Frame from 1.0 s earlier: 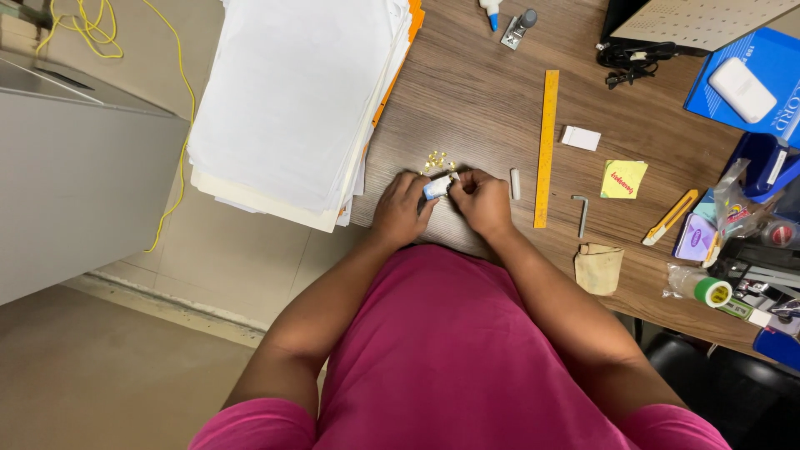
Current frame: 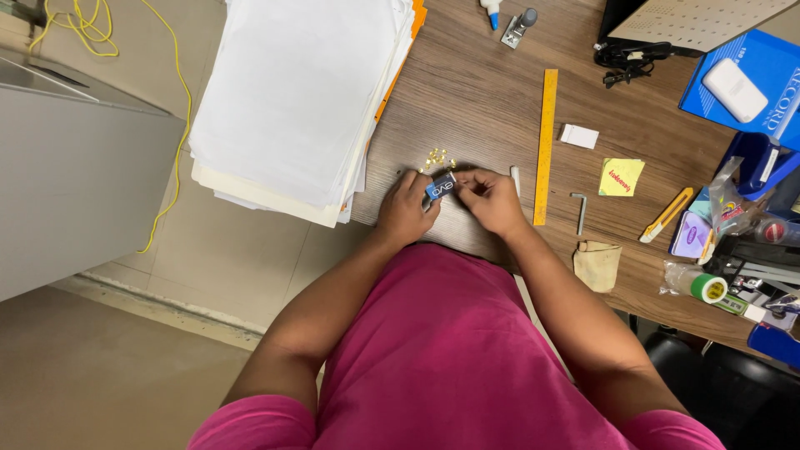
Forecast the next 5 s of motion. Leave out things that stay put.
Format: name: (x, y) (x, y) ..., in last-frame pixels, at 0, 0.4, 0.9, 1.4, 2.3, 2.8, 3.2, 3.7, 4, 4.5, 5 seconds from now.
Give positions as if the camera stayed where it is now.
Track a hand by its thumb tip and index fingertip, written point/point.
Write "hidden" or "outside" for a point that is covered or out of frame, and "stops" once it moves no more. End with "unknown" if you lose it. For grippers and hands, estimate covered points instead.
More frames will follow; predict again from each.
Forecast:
small blue and white thumbtack box: (440, 186) (443, 181) (440, 183) (440, 184) (408, 211) (412, 205) stops
left hand: (437, 198)/(429, 182) (439, 192)/(430, 176) (426, 183)/(428, 186) (433, 190)/(426, 182) (403, 225)/(400, 203) (406, 220)/(405, 197) stops
right hand: (458, 187)/(455, 178) (460, 188)/(453, 175) (460, 187)/(456, 170) (462, 188)/(463, 162) (466, 185)/(470, 158) (437, 184)/(419, 153) (445, 180)/(436, 169) (437, 207)/(426, 196) (429, 210)/(426, 192) (431, 205)/(429, 191) (447, 200)/(449, 182)

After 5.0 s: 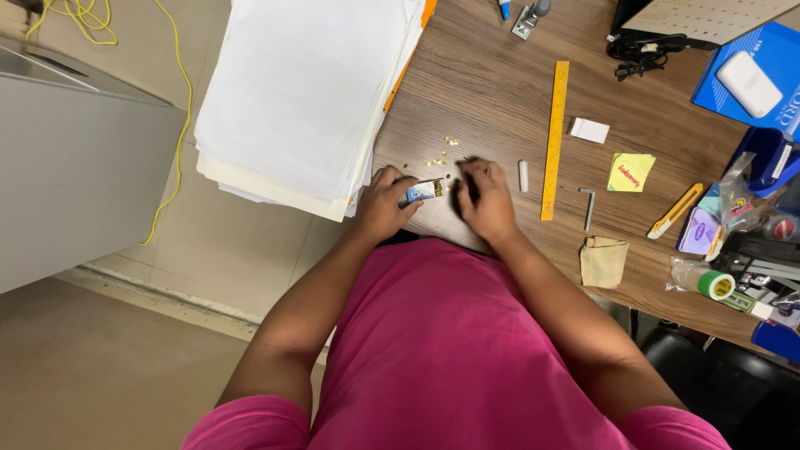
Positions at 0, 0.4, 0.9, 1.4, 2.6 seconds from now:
small blue and white thumbtack box: (424, 190) (415, 199) (405, 205) (405, 209) (427, 184)
left hand: (420, 206)/(416, 184) (412, 214)/(407, 190) (405, 220)/(397, 197) (403, 223)/(397, 201) (423, 198)/(419, 176)
right hand: (460, 189)/(462, 171) (464, 183)/(457, 150) (456, 185)/(437, 156) (429, 192)/(414, 174) (463, 175)/(461, 166)

